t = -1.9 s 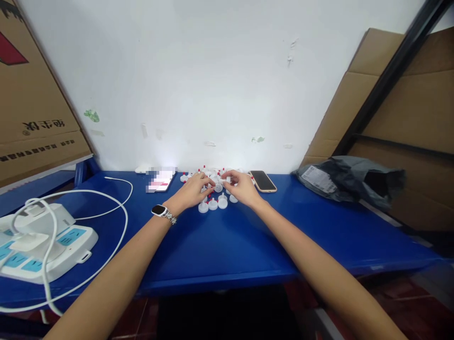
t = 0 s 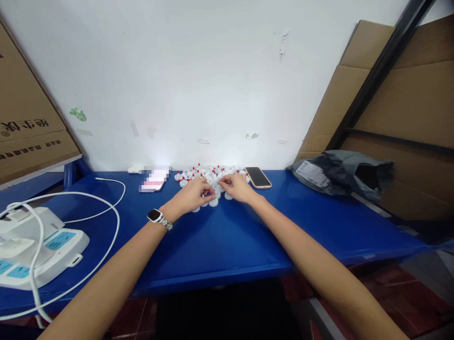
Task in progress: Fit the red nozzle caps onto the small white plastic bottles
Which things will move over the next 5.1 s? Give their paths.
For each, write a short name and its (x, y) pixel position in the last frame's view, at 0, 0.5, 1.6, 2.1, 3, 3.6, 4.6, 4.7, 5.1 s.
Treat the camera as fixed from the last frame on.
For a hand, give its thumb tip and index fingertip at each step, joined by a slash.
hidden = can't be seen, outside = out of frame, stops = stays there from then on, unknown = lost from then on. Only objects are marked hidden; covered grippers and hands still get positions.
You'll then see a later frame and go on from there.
white plastic nozzle top: hidden hidden hidden hidden (218, 183) (228, 174) hidden hidden hidden
left hand: (217, 197)/(214, 197) (205, 191)/(211, 192) (216, 197)/(212, 195) (214, 188)/(212, 190) (215, 182)/(210, 186) (198, 166)/(196, 180) (204, 182)/(204, 186) (204, 181)/(202, 186) (203, 176)/(205, 175)
right hand: (220, 183)/(219, 187) (219, 183)/(219, 189) (226, 184)/(224, 185) (227, 193)/(226, 192) (217, 184)/(214, 182) (224, 176)/(221, 175) (216, 178)/(220, 178) (209, 184)/(217, 180) (212, 181)/(217, 179)

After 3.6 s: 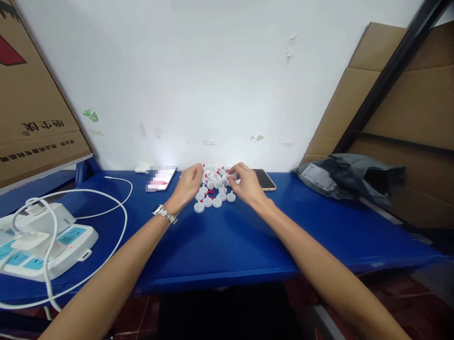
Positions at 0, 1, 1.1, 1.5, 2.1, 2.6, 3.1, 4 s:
white plastic nozzle top: hidden hidden hidden (217, 178) (217, 182) (231, 172) (220, 177) hidden
left hand: (204, 167)/(202, 181) (209, 183)/(209, 187) (209, 182)/(207, 187) (209, 177)/(210, 176) (212, 176)/(209, 187) (193, 165)/(191, 178) (209, 186)/(209, 187) (202, 181)/(201, 185)
right hand: (229, 178)/(226, 177) (221, 180)/(225, 179) (214, 185)/(222, 182) (217, 183)/(222, 180) (214, 185)/(213, 183) (227, 175)/(228, 173) (219, 178)/(219, 178) (207, 186)/(211, 180)

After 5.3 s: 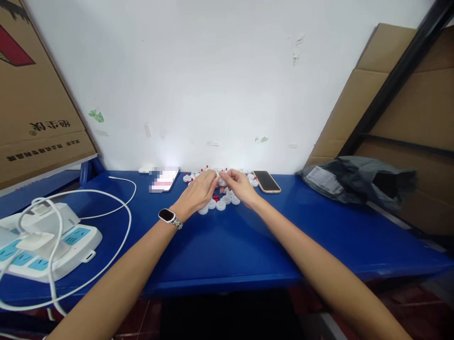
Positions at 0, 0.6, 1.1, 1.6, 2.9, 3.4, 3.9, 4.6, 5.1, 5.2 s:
white plastic nozzle top: (221, 181) (230, 177) (228, 176) (221, 179) hidden hidden hidden hidden hidden hidden
white plastic nozzle top: hidden hidden hidden hidden (219, 178) (220, 181) (229, 177) (220, 180) (216, 178) (216, 180)
left hand: (218, 179)/(215, 187) (215, 180)/(211, 186) (212, 188)/(217, 192) (201, 182)/(208, 185) (213, 181)/(212, 178) (219, 176)/(216, 186) (213, 183)/(209, 187) (217, 181)/(219, 177) (221, 183)/(220, 176) (221, 185)/(219, 178)
right hand: (220, 172)/(226, 181) (227, 174)/(231, 170) (224, 180)/(221, 172) (221, 185)/(218, 178) (218, 174)/(224, 178) (221, 172)/(223, 182) (228, 173)/(232, 178) (222, 175)/(227, 176) (220, 177)/(221, 175) (221, 176)/(220, 177)

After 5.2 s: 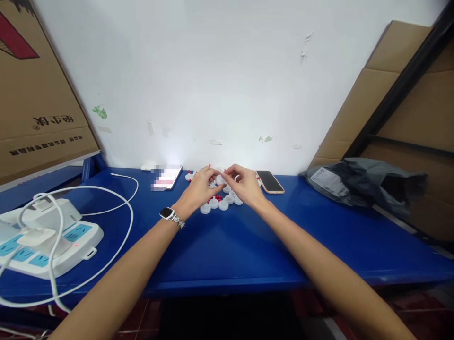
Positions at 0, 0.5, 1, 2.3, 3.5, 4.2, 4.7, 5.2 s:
left hand: (224, 184)/(223, 177) (206, 182)/(206, 183) (206, 181)/(205, 184) unknown
right hand: (224, 175)/(224, 176) (223, 181)/(221, 183) (212, 176)/(213, 177) (238, 162)/(238, 178) (217, 177)/(216, 179) (217, 176)/(220, 173) (218, 176)/(222, 174) (221, 172)/(223, 181)

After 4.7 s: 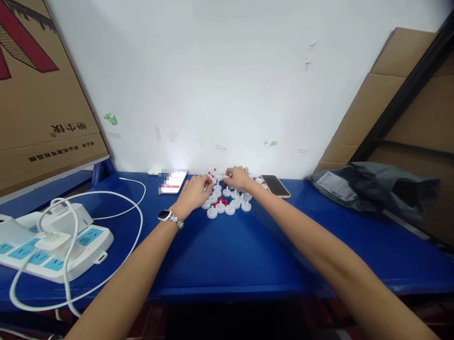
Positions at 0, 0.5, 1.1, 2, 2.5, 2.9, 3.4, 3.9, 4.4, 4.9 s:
white plastic nozzle top: (226, 178) (226, 180) (228, 177) (214, 179) (214, 177) hidden hidden hidden hidden hidden
white plastic nozzle top: hidden hidden hidden hidden hidden hidden (202, 188) (217, 178) (225, 179) (211, 174)
left hand: (213, 184)/(212, 186) (229, 183)/(231, 176) (229, 185)/(234, 168) (218, 182)/(216, 175) (220, 183)/(217, 174) (210, 185)/(209, 186) (199, 181)/(202, 181) (220, 184)/(218, 174) (226, 181)/(225, 182) (214, 178)/(212, 171)
right hand: (224, 180)/(227, 178) (228, 176)/(230, 186) (234, 172)/(236, 187) (231, 185)/(233, 193) (225, 172)/(225, 174) (223, 181)/(224, 184) (206, 184)/(212, 183) (222, 172)/(225, 180) (231, 171)/(234, 187) (230, 176)/(236, 190)

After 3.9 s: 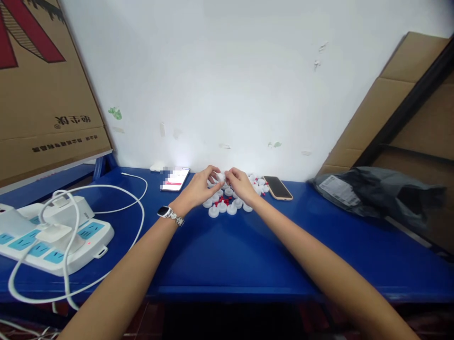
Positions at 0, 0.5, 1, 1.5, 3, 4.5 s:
white plastic nozzle top: (221, 177) (229, 178) (214, 172) (211, 180) (226, 174) (197, 178)
left hand: (224, 183)/(222, 173) (230, 179)/(229, 181) (218, 176)/(216, 169) (214, 186)/(212, 179) (231, 177)/(229, 175) (202, 182)/(201, 175)
right hand: (226, 171)/(228, 179) (235, 170)/(237, 186) (234, 176)/(239, 189) (215, 176)/(216, 178) (233, 168)/(235, 184) (215, 175)/(214, 176)

